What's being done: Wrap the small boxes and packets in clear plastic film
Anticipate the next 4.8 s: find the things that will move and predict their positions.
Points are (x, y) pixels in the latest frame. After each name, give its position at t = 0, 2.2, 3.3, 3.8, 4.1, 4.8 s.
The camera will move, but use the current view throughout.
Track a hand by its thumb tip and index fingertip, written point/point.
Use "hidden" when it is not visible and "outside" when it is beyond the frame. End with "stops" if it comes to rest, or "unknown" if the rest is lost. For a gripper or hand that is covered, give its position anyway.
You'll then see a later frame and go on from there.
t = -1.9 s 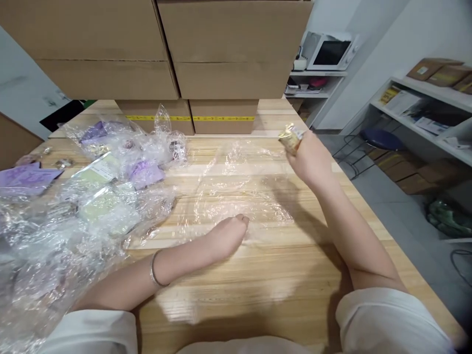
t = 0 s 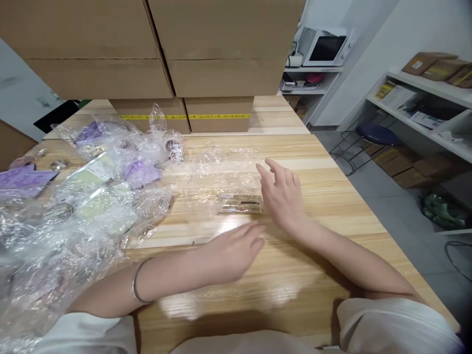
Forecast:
gold snack packets: (242, 204) (239, 206) (237, 195) (248, 195) (247, 192) (240, 197)
clear plastic film sheet: (229, 192) (238, 189) (236, 184) (242, 193) (247, 190) (240, 196)
left hand: (252, 252)/(264, 249) (219, 210)/(213, 218) unknown
right hand: (266, 182)/(255, 166) (258, 214)/(254, 216) (256, 198)/(245, 191) (275, 190)/(285, 194) (271, 185)/(267, 179) (268, 191)/(276, 194)

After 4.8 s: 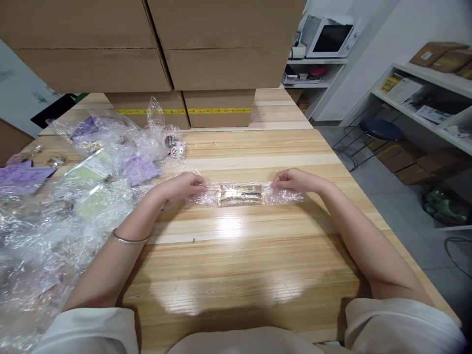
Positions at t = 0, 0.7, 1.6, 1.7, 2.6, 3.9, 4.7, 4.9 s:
gold snack packets: (240, 195) (243, 183) (254, 183) (254, 183) (245, 179) (256, 126) stops
clear plastic film sheet: (240, 194) (239, 183) (263, 182) (263, 181) (245, 178) (256, 123) stops
left hand: (210, 190)/(200, 195) (231, 197)/(217, 209) (248, 202)/(249, 182) (246, 199)/(248, 182) (248, 193)/(249, 181) (209, 167)/(211, 162) (180, 161)/(175, 156) (174, 152)/(171, 146)
right hand: (270, 188)/(277, 191) (251, 187)/(247, 171) (248, 212)/(259, 210) (250, 203)/(263, 201) (257, 182)/(242, 175) (254, 128)/(266, 125) (248, 157)/(254, 144) (247, 158)/(251, 145)

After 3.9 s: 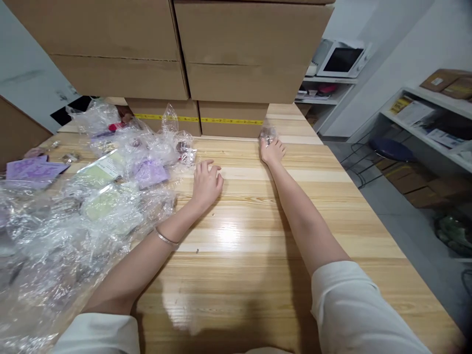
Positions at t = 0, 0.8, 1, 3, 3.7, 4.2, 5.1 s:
clear plastic film sheet: hidden (181, 150) (182, 148) (250, 224) (264, 228) (266, 241) (266, 241)
small brown and silver packets: (184, 150) (184, 150) (186, 151) (226, 154) (226, 154) (226, 154) (196, 147)
left hand: (218, 174)/(221, 170) (190, 166)/(185, 160) (185, 157)/(182, 151) (219, 181)/(218, 179) (216, 172)/(215, 178) (213, 166)/(211, 158) (205, 156)/(198, 140)
right hand: (265, 139)/(277, 137) (258, 167)/(264, 155) (256, 169)/(261, 156) (331, 277)/(332, 287) (317, 204)/(325, 188) (272, 224)/(271, 201) (266, 224)/(267, 199)

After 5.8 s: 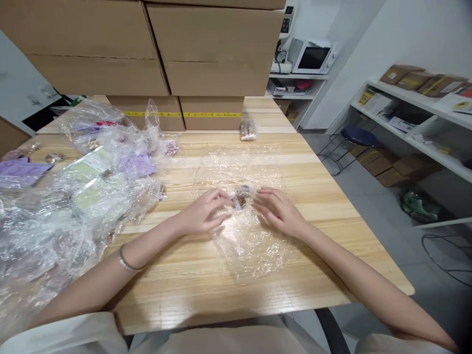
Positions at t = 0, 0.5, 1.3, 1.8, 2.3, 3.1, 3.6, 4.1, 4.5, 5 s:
clear plastic film sheet: (243, 211) (243, 211) (237, 206) (236, 212) (233, 224) (231, 194) (228, 195) (231, 190) stops
small brown and silver packets: (242, 197) (238, 202) (238, 208) (236, 210) (227, 211) (227, 211) (228, 210) (231, 200) (233, 203) (234, 205)
left hand: (227, 218)/(237, 206) (214, 236)/(227, 231) (210, 222)/(228, 209) (209, 240)/(227, 219) (203, 230)/(213, 224) (198, 197)/(198, 205) (191, 186)/(199, 199) (192, 190)/(195, 193) (186, 187)/(189, 192) (199, 198)/(198, 181)
right hand: (263, 209)/(255, 198) (250, 193)/(244, 187) (251, 210)/(245, 195) (254, 214)/(242, 200) (278, 229)/(264, 223) (266, 208)/(263, 212) (269, 193)/(272, 209) (274, 190)/(272, 201) (277, 192)/(276, 198) (272, 194)/(276, 178)

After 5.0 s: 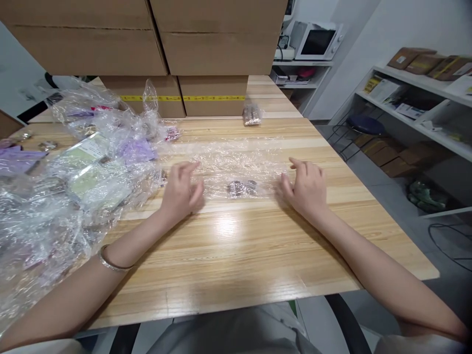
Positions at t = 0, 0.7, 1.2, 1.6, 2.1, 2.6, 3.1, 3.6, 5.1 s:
clear plastic film sheet: (237, 173) (238, 177) (237, 173) (238, 172) (239, 173) (237, 170) (240, 177) (239, 182) (242, 186)
small brown and silver packets: (240, 188) (241, 192) (239, 188) (240, 180) (241, 181) (236, 176) (239, 176) (237, 185) (234, 185)
left hand: (203, 181)/(202, 162) (225, 203)/(232, 187) (195, 191)/(205, 185) (195, 174)/(193, 180) (202, 194)/(209, 176) (198, 182)/(203, 182) (197, 174)/(199, 171) (203, 203)/(213, 191) (213, 195)/(210, 193)
right hand: (281, 176)/(285, 160) (257, 204)/(249, 178) (280, 187)/(270, 181) (284, 172)/(285, 184) (281, 191)/(273, 168) (283, 179)/(274, 177) (281, 175)/(277, 179) (277, 199)/(266, 185) (245, 214)/(236, 190)

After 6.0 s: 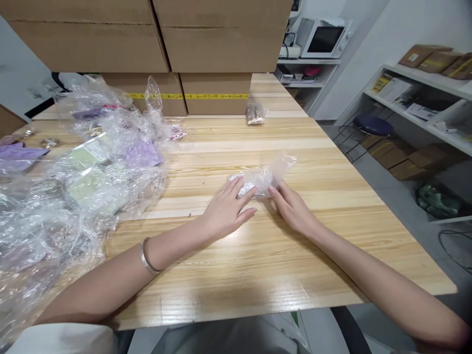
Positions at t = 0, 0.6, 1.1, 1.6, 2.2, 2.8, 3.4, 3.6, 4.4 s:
clear plastic film sheet: (257, 181) (242, 188) (256, 159) (253, 122) (254, 110) (255, 112) (255, 112) hidden hidden
small brown and silver packets: (245, 190) (243, 191) (253, 157) (253, 123) (255, 112) (254, 112) hidden hidden hidden
small red and white box: (176, 132) (176, 132) (176, 132) (176, 132) (176, 132) (180, 133) (226, 170) (232, 171) (270, 163)
small clear plastic film piece: hidden hidden (173, 132) (173, 132) (173, 132) (184, 137) (227, 180) (231, 187) (223, 190)
left hand: (256, 211)/(256, 189) (245, 204)/(254, 185) (224, 172)/(225, 159) (222, 174)/(225, 168) (206, 169)/(206, 159) (208, 169)/(210, 169) (230, 182)/(221, 160) (225, 178)/(227, 167) (195, 163)/(188, 151)
right hand: (271, 188)/(263, 182) (252, 209)/(245, 188) (262, 171)/(262, 164) (257, 123)/(259, 127) (259, 123)/(273, 110) (204, 140)/(201, 143) (237, 217)/(238, 217) (238, 183)/(241, 174) (274, 155)/(260, 161)

